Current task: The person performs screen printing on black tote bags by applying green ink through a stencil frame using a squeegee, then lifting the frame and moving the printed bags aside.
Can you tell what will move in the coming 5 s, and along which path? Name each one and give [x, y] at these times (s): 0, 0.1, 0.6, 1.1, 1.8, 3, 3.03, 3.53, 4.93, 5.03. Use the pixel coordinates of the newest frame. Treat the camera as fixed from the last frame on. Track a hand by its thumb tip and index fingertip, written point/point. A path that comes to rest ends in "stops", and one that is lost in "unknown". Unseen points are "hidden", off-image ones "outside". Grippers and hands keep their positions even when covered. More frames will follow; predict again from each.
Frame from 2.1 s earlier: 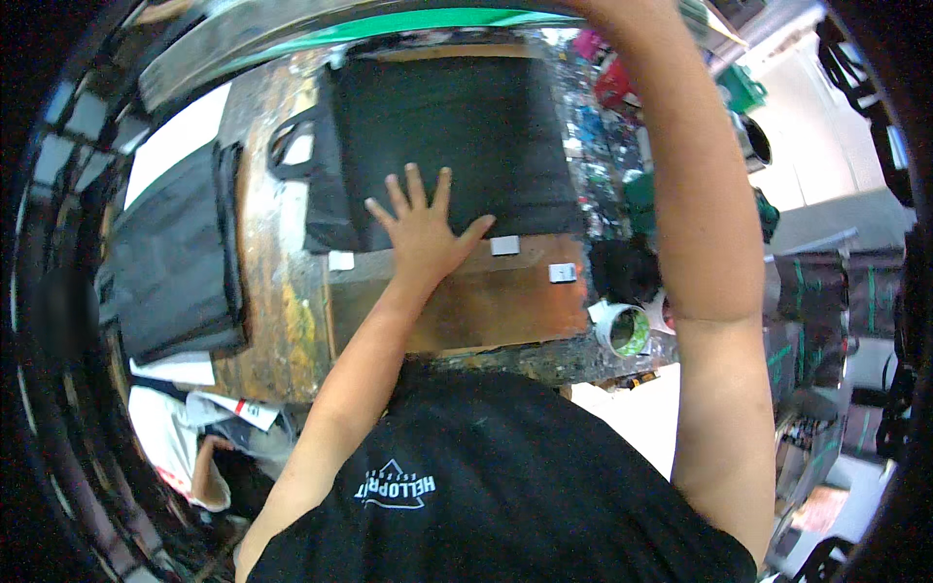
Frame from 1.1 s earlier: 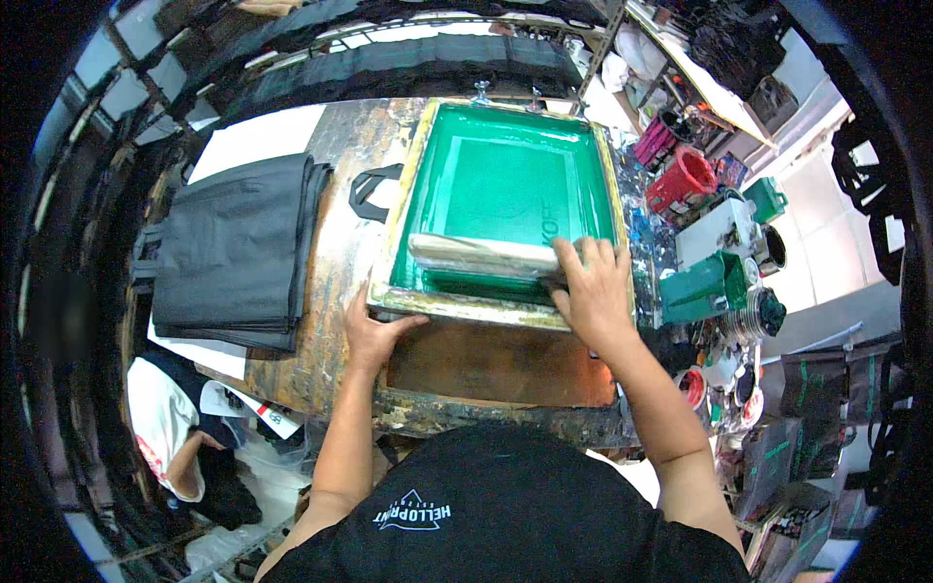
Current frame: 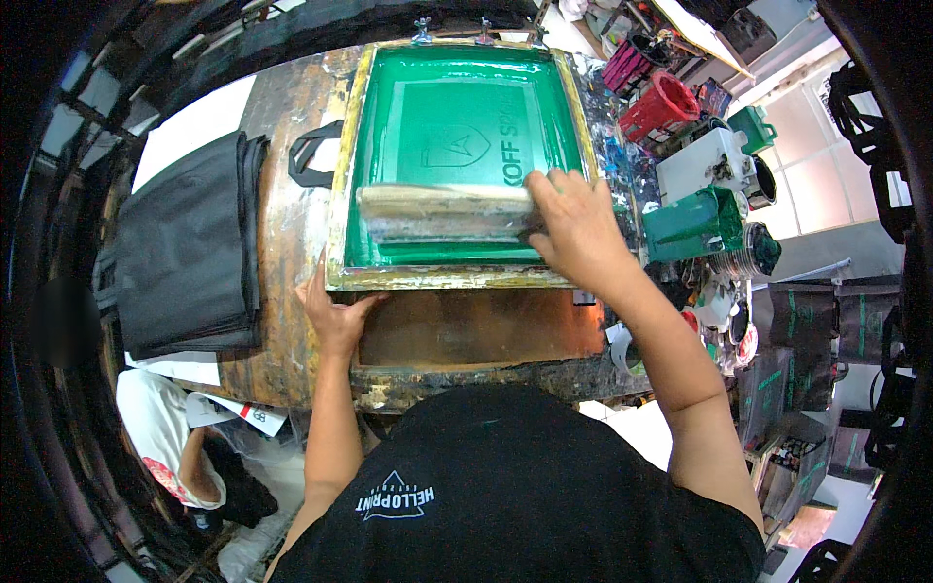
screen printing frame with green mesh: [464, 157] [465, 157] [468, 150] [488, 118] [469, 134] [477, 163] stops
wooden squeegee: [459, 211] [458, 228] [450, 219] [482, 29] [450, 169] [456, 56] [460, 57] [461, 81] [473, 266] [471, 267]
left hand: [380, 296]/[325, 252] [378, 296]/[324, 253] [367, 294]/[307, 266] [296, 137]/[268, 124] [362, 287]/[308, 250] [441, 82]/[404, 36] [449, 72]/[413, 28] [451, 90]/[414, 78] [373, 305]/[321, 266] [367, 305]/[314, 273]
right hand: [540, 236]/[536, 190] [537, 246]/[531, 205] [546, 223]/[532, 192] [575, 81]/[569, 30] [530, 184]/[524, 138] [505, 54]/[495, 37] [504, 55]/[494, 39] [504, 84]/[498, 69] [528, 277]/[507, 252] [532, 278]/[509, 249]

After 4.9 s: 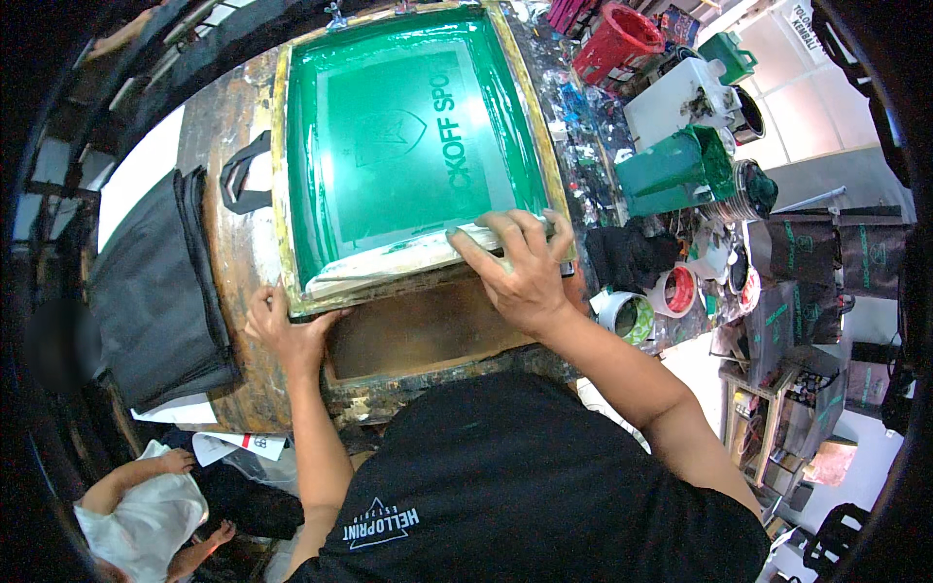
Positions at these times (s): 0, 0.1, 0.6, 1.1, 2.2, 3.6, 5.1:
screen printing frame with green mesh: [411, 149] [411, 148] [370, 82] outside outside outside [369, 0]
wooden squeegee: [423, 258] [419, 261] [303, 28] outside outside outside outside
black tote bag: [245, 175] [245, 175] [245, 175] [409, 143] [224, 397] hidden hidden
black tote bag: [153, 294] [153, 294] [153, 294] [153, 294] [153, 294] [345, 181] [240, 181]
left hand: [340, 311]/[280, 284] [334, 313]/[273, 293] [212, 196]/[139, 205] [299, 239]/[272, 237] [131, 435]/[122, 442] [482, 159]/[465, 145] [427, 189]/[360, 152]
right hand: [488, 258]/[457, 236] [491, 259]/[456, 234] outside unknown

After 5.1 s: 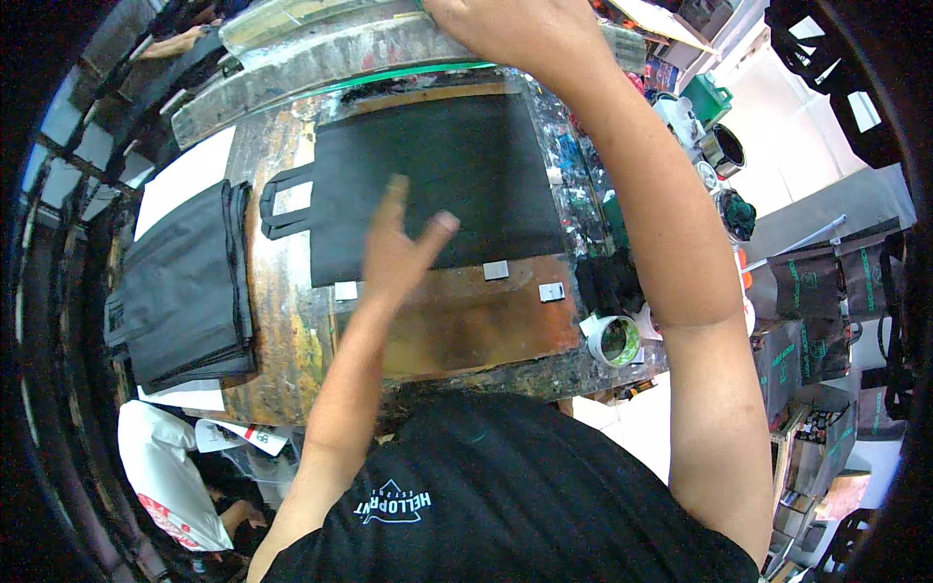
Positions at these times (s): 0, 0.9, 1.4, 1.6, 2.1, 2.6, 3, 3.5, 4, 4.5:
screen printing frame with green mesh: [401, 61] [426, 179] stops
wooden squeegee: [357, 17] [427, 240] [406, 134] [402, 95] [405, 80] [411, 84] [408, 110] [418, 189] [421, 239] [429, 269]
left hand: [439, 220]/[387, 186] [365, 315]/[309, 282] [365, 331]/[306, 300] [367, 333]/[307, 300] [357, 292]/[297, 238] [403, 92]/[370, 82] [402, 119]/[366, 114] [407, 202]/[365, 196] [414, 261]/[373, 231] [349, 324]/[311, 291]
right hand: outside [495, 250]/[476, 206] [469, 139]/[449, 105] [454, 102]/[437, 67] [454, 84]/[440, 55] [453, 81]/[442, 66] [457, 104]/[447, 93] [474, 190]/[462, 170] [485, 250]/[471, 221] [485, 278]/[455, 256]

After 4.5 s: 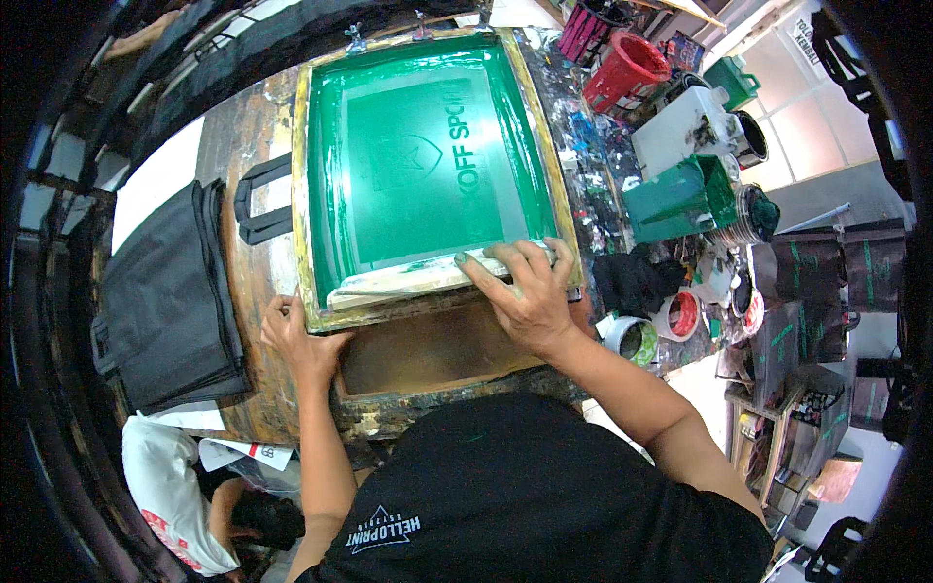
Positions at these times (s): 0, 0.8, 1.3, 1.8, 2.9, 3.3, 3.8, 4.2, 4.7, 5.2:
screen printing frame with green mesh: [427, 168] [389, 67] [389, 10] [379, 17] [347, 23] [343, 30] [357, 22] [371, 22] [403, 16] [393, 21]
wooden squeegee: [433, 275] outside outside outside outside outside outside outside outside outside
black tote bag: [262, 201] [262, 201] [428, 166] [303, 255] [196, 555] [196, 555] [196, 555] hidden hidden hidden
black tote bag: [165, 299] [165, 299] [165, 299] [165, 299] [165, 299] [164, 302] [228, 243] [371, 197] [426, 165] [429, 174]
left hand: [345, 328]/[301, 297] [273, 205]/[198, 187] [325, 263]/[288, 234] [159, 310]/[143, 276] [245, 266]/[229, 270] [219, 282]/[207, 296] [323, 195]/[312, 202] [449, 238]/[420, 200] [486, 233]/[465, 183] [487, 239]/[455, 183]
right hand: [498, 283]/[463, 261] outside outside outside outside outside outside outside outside outside

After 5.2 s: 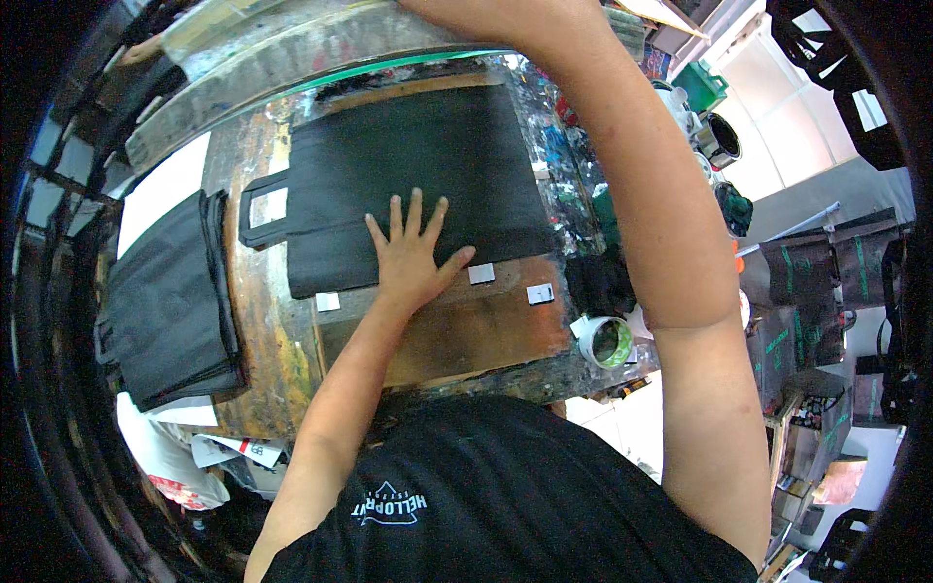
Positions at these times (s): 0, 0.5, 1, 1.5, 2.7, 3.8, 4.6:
screen printing frame with green mesh: [372, 51] [347, 64] [390, 139] [405, 166] [414, 191] [406, 183] [406, 183]
wooden squeegee: [306, 17] [308, 12] [372, 181] [393, 209] [384, 75] [384, 84] [404, 250]
black tote bag: [415, 189] [405, 183] [260, 207] stops
left hand: [465, 247]/[436, 196] [427, 257]/[391, 215] [302, 268]/[262, 239] [353, 315]/[290, 286] [353, 338]/[296, 311] [376, 90]/[340, 89] [398, 262]/[351, 260]
right hand: outside outside [445, 190]/[439, 133] [465, 225]/[446, 177] [421, 83]/[410, 50] [423, 78]/[412, 65] [460, 241]/[447, 229]

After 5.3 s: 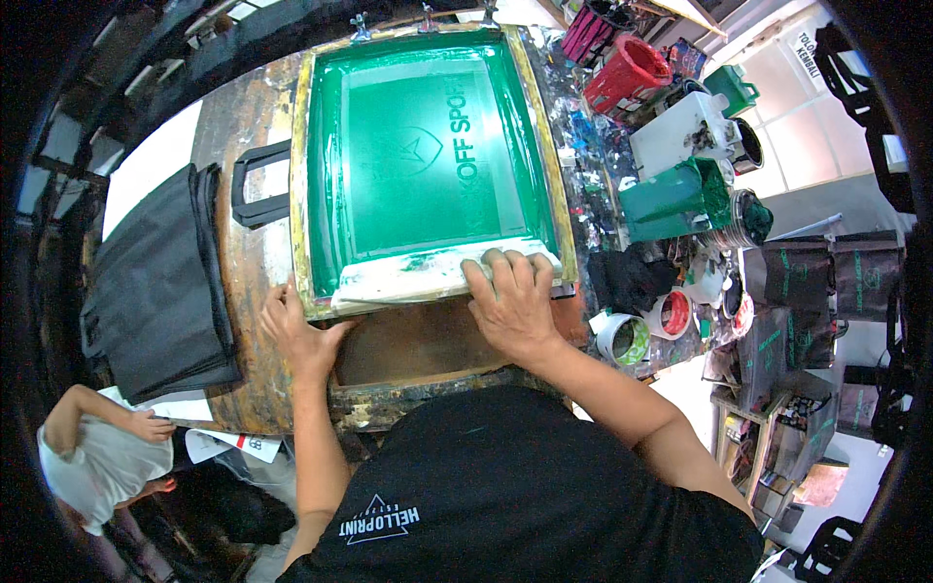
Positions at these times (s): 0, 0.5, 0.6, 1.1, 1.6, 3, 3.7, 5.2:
screen printing frame with green mesh: [426, 160] [426, 157] [426, 148] [404, 52] outside [391, 9] [360, 5] [359, 19]
wooden squeegee: [437, 274] [427, 261] [416, 242] outside outside outside outside outside
black tote bag: [261, 185] [261, 185] [261, 185] [261, 185] [430, 159] outside stops
black tote bag: [153, 284] [153, 284] [153, 284] [153, 284] [153, 284] [153, 284] [156, 297] [362, 191]
left hand: [356, 318]/[295, 279] [330, 311]/[273, 290] [314, 293]/[249, 269] [275, 219]/[196, 203] [322, 255]/[291, 235] [372, 265]/[357, 255] [204, 266]/[193, 279] [492, 213]/[466, 167]
right hand: [478, 293]/[469, 263] [477, 283]/[476, 237] [463, 261]/[481, 210] outside outside outside outside outside

